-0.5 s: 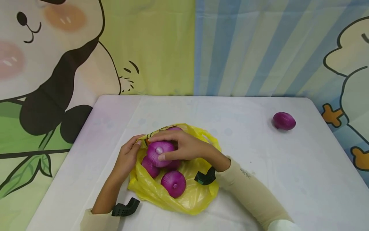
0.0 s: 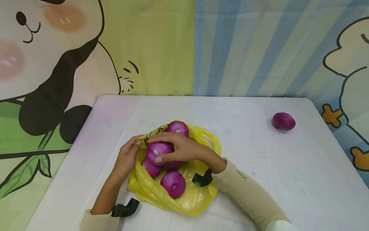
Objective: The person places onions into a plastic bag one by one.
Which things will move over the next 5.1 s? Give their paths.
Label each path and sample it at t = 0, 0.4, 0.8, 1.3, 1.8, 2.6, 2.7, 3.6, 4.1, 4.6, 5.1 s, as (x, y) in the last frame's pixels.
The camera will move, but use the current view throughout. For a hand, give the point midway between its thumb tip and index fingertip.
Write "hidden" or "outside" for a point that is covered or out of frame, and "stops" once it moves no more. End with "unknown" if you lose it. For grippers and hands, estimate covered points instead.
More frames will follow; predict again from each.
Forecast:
right hand: (151, 152) (154, 150) (162, 146) (173, 141) (181, 137) (207, 128) (211, 127) (270, 104) (289, 106) (288, 111) (283, 116)

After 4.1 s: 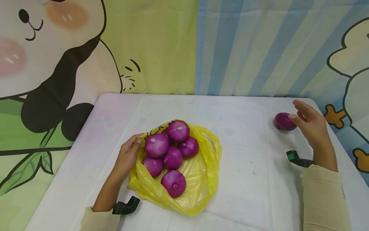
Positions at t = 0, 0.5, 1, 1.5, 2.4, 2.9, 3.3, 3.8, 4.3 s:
small oval purple onion: (285, 121) (285, 121) (285, 121) (282, 118) (258, 117) (229, 125) (217, 130) (205, 135) (185, 146)
right hand: (292, 106) (291, 111) (286, 116) (282, 114) (259, 114) (230, 125) (217, 129) (205, 135) (186, 146)

